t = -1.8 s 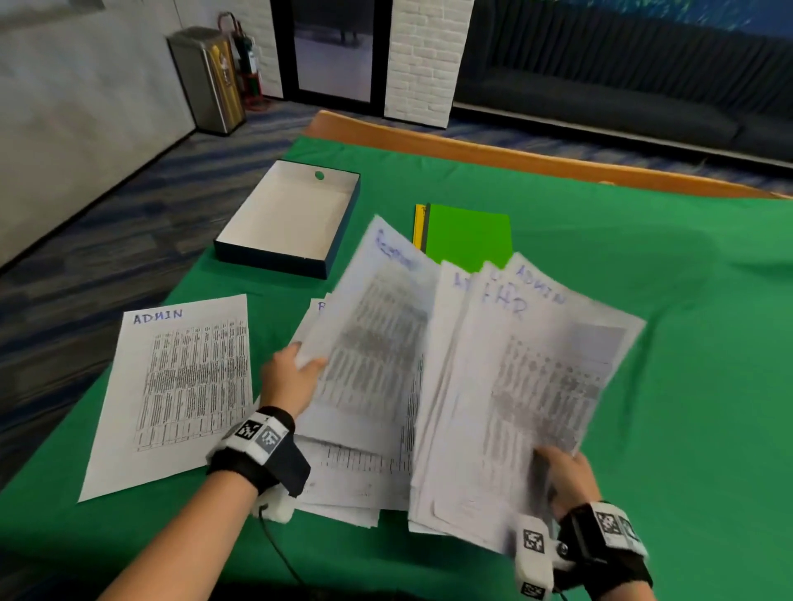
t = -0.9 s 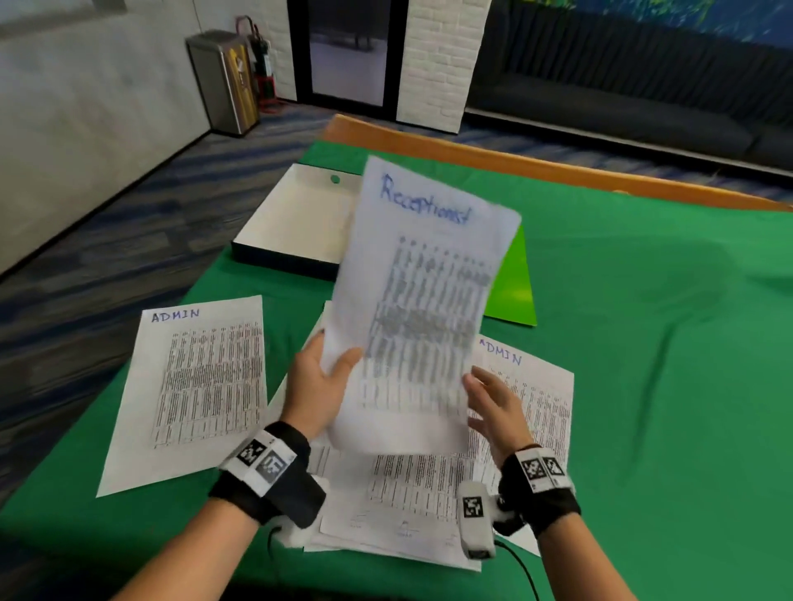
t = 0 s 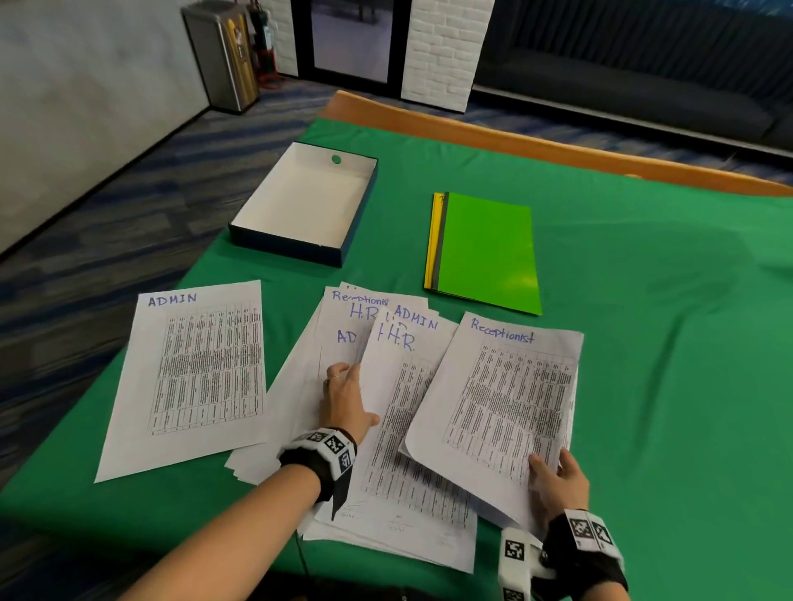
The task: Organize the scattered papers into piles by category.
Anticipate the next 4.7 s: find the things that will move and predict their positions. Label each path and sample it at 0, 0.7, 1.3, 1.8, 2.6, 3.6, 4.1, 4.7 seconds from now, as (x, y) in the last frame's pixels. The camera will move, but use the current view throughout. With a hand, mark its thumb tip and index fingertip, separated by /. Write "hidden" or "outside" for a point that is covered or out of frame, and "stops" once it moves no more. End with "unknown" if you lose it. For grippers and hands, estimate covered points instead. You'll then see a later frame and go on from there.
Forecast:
stack of papers with H.R. sheet on top: (396, 434) (397, 440) (399, 456) (397, 432) (394, 449) (387, 446) (390, 445) (414, 437)
Receptionist sheet with curled corner: (502, 409) (496, 414) (496, 419) (497, 418) (496, 435) (494, 430) (497, 435) (559, 430)
left hand: (381, 420)/(360, 373) (374, 416)/(369, 395) (380, 406)/(392, 392) (377, 418)/(363, 389) (360, 400)/(368, 376) (352, 401)/(353, 390) (356, 399)/(364, 384) (398, 388)/(366, 357)
right hand: (533, 459)/(547, 444) (524, 463)/(529, 453) (525, 462)/(528, 452) (524, 462)/(529, 452) (523, 462)/(526, 452) (524, 464)/(531, 453) (527, 464)/(533, 452) (582, 483)/(592, 472)

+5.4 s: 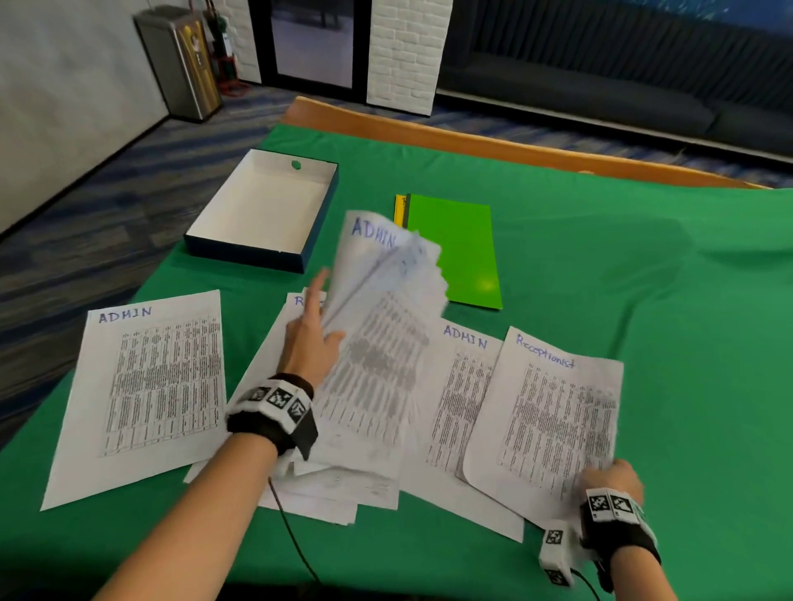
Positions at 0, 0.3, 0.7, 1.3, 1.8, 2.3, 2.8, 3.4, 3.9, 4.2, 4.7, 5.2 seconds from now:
stack of papers with H.R. sheet on top: (372, 353) (356, 283) (318, 332) (345, 400) (380, 395) (343, 423) (366, 421) (327, 361) (333, 310) (327, 340) (389, 330) (437, 349)
Receptionist sheet with curled corner: (548, 424) (498, 425) stops
ADMIN sheet with small heading: (146, 390) (146, 390) (146, 390) (146, 390) (146, 390) (146, 390) (146, 390) (146, 390) (146, 390) (146, 390) (149, 389) (163, 382)
ADMIN sheet with printed table: (456, 421) (456, 421) (448, 414) (455, 269) (333, 262) (399, 274) (279, 329) hidden hidden hidden hidden hidden
left hand: (339, 334)/(323, 270) (317, 290)/(297, 269) (282, 337)/(262, 321) (272, 345)/(283, 332) (314, 331)/(317, 334) (280, 365)/(271, 368) (278, 345)/(273, 331) (230, 340)/(186, 325) (263, 362)/(243, 343) (277, 362)/(252, 336) (152, 430)/(117, 417) (140, 430)/(111, 435)
right hand: (592, 481)/(601, 477) (502, 367)/(508, 355) (462, 371)/(485, 333) (490, 212)/(503, 213) (416, 242)/(415, 258) (462, 231)/(467, 249) (367, 334)/(393, 342) (468, 317)/(398, 294) (370, 354)/(377, 330) (349, 355)/(366, 337) (402, 374)/(401, 375) (428, 391)/(441, 387)

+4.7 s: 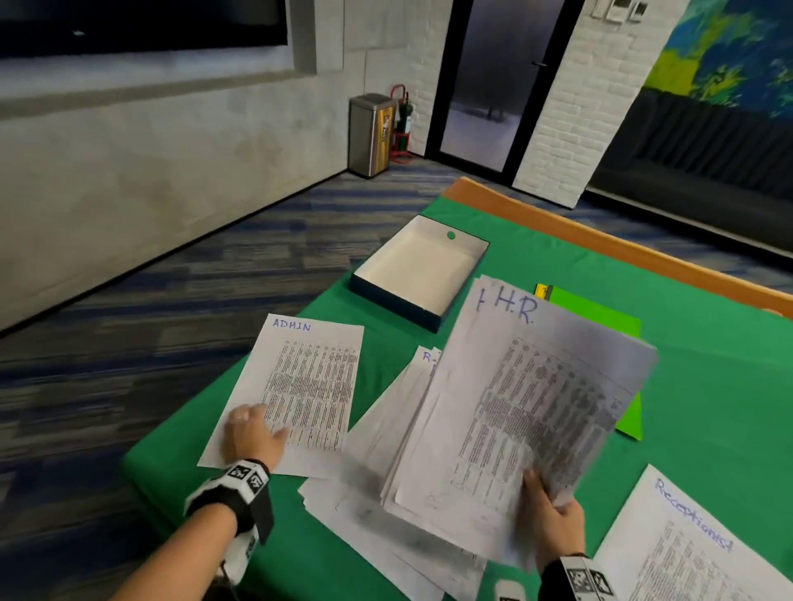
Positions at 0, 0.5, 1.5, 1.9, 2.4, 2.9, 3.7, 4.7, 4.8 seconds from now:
stack of papers with H.R. sheet on top: (520, 421) (570, 462) (525, 517) (519, 555) (520, 556) (519, 559) (525, 560) stops
bunch of Receptionist sheets: (396, 415) (396, 415) (396, 415) (405, 416) (427, 422) (405, 421) (394, 425) (456, 431) (466, 445)
left hand: (287, 431)/(265, 409) (277, 427)/(256, 422) (415, 483)/(419, 475) (408, 502)/(375, 435) (401, 476)/(396, 456) (406, 488)/(373, 490) (375, 477)/(363, 442) (373, 472)/(392, 475) (388, 477)/(405, 473)
right hand: (525, 473)/(521, 474) (553, 506)/(561, 505) (549, 559)/(561, 553) outside/(565, 594) outside/(562, 591) outside/(565, 593) stops

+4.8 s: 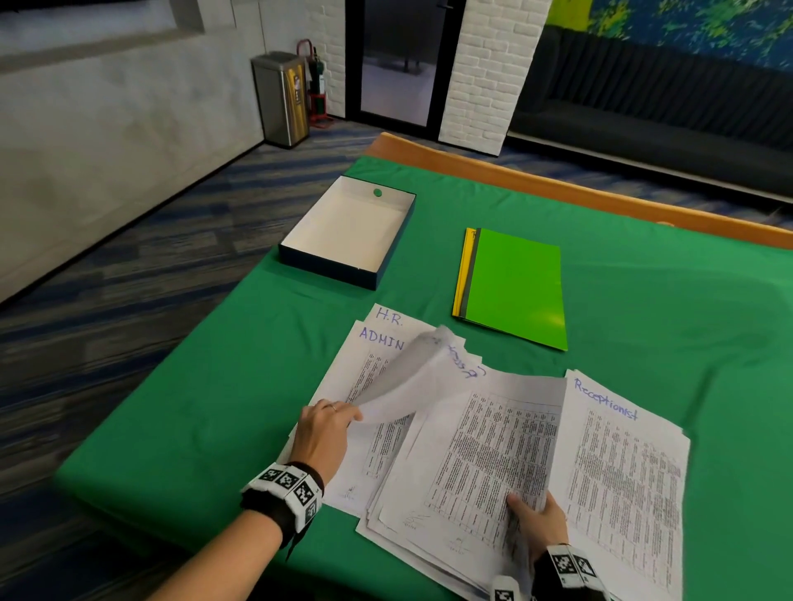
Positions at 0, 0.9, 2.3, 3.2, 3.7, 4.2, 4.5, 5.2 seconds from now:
stack of papers with H.R. sheet on top: (477, 477) (481, 480) (528, 415) (458, 485) (466, 495) (462, 495) (460, 508) (434, 580)
Receptionist sheet with curled corner: (622, 481) (622, 481) (622, 481) (622, 481) (622, 481) (622, 481) (619, 481) (606, 457)
bunch of Receptionist sheets: (406, 382) (357, 320) (357, 401) (357, 401) (357, 401) (357, 401) (357, 401) (349, 397)
left hand: (344, 431)/(359, 423) (294, 344)/(283, 344) (324, 411)/(324, 374) (384, 464)/(362, 451) (390, 454)/(380, 431) (390, 456)/(394, 448) (387, 461)/(387, 449) (346, 430)/(296, 407)
right hand: (508, 497)/(518, 490) (509, 501)/(522, 488) (545, 462)/(541, 453) (506, 503)/(511, 492) (512, 518)/(519, 502) (526, 486)/(524, 484) (600, 522)/(674, 562) (630, 507)/(644, 499)

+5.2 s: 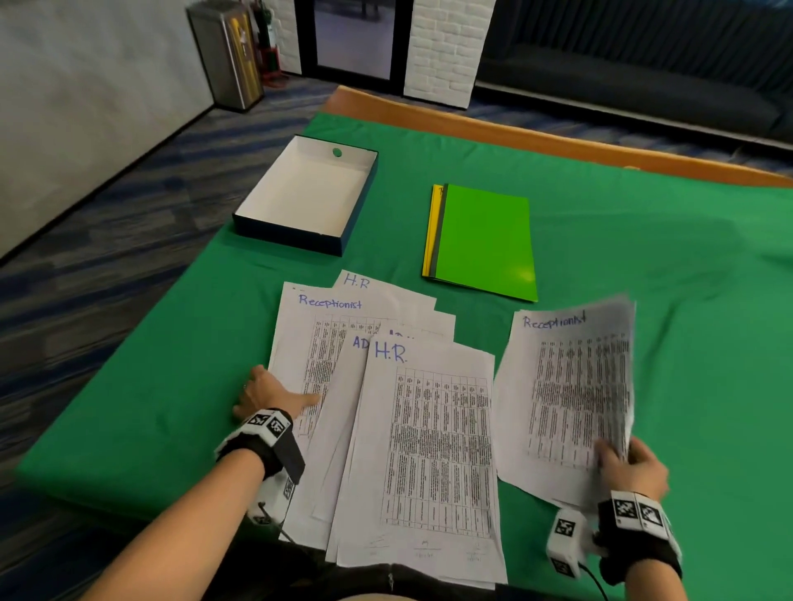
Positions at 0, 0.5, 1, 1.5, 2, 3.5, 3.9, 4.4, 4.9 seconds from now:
Receptionist sheet with curled corner: (570, 399) (598, 311) (465, 410) (481, 415) hidden hidden hidden hidden hidden
bunch of Receptionist sheets: (310, 366) (309, 268) (326, 264) (362, 280) (458, 352) (472, 393) (488, 422) (467, 431) (471, 423)
ADMIN sheet with wide heading: hidden (274, 174) (296, 143) (286, 187) (387, 238) (278, 369) stops
left hand: (320, 398)/(267, 381) (262, 277)/(254, 284) (270, 286)/(269, 295) (302, 300)/(293, 297) (381, 352)/(363, 333) (400, 380)/(385, 401) (405, 389)/(395, 382) (390, 382)/(384, 404) (379, 385)/(371, 400)
right hand: (596, 443)/(609, 434) (611, 375)/(619, 366) (519, 429)/(511, 439) (522, 455)/(522, 457) (488, 390)/(503, 374) (520, 404)/(521, 408) (539, 435)/(543, 422) (495, 429)/(519, 429) (518, 440)/(524, 432)

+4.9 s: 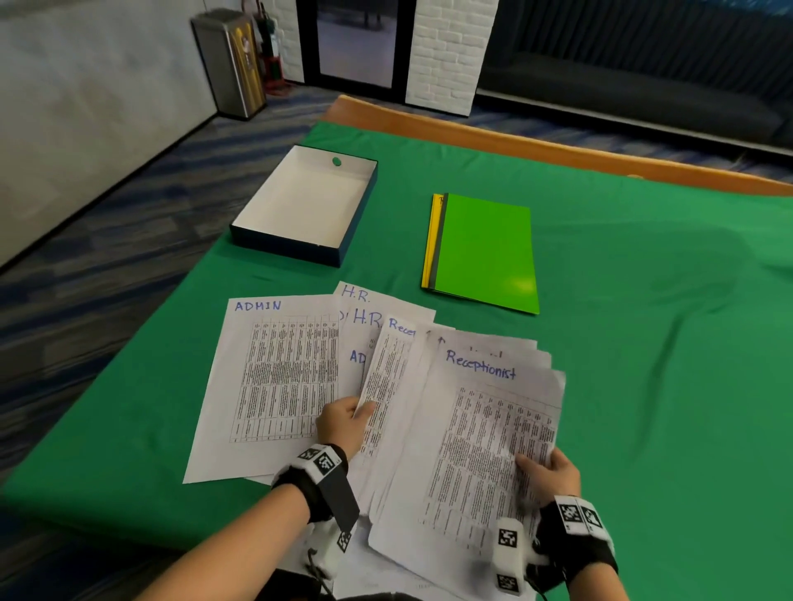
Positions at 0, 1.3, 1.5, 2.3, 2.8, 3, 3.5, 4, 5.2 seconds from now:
stack of papers with H.R. sheet on top: (365, 570) (365, 570) (365, 570) (365, 570) (457, 497) (462, 502) (496, 518) (539, 533) (623, 477)
bunch of Receptionist sheets: (468, 452) (494, 423) (563, 384) (503, 370) (556, 383) (554, 389) (578, 393) (588, 399) (651, 339)
left hand: (376, 402)/(367, 417) (471, 461)/(460, 439) (483, 422)/(462, 416) (410, 432)/(392, 397) (400, 447)/(352, 405) (396, 449)/(360, 412) (390, 430)/(383, 404) (409, 466)/(430, 445) (416, 395)/(410, 387)
right hand: (519, 459)/(525, 451) (498, 447)/(530, 430) (549, 432)/(549, 419) (504, 415)/(506, 422) (573, 428)/(578, 427) (571, 436)/(576, 434) (594, 436)/(598, 432) (598, 446)/(602, 440) (629, 396)/(629, 396)

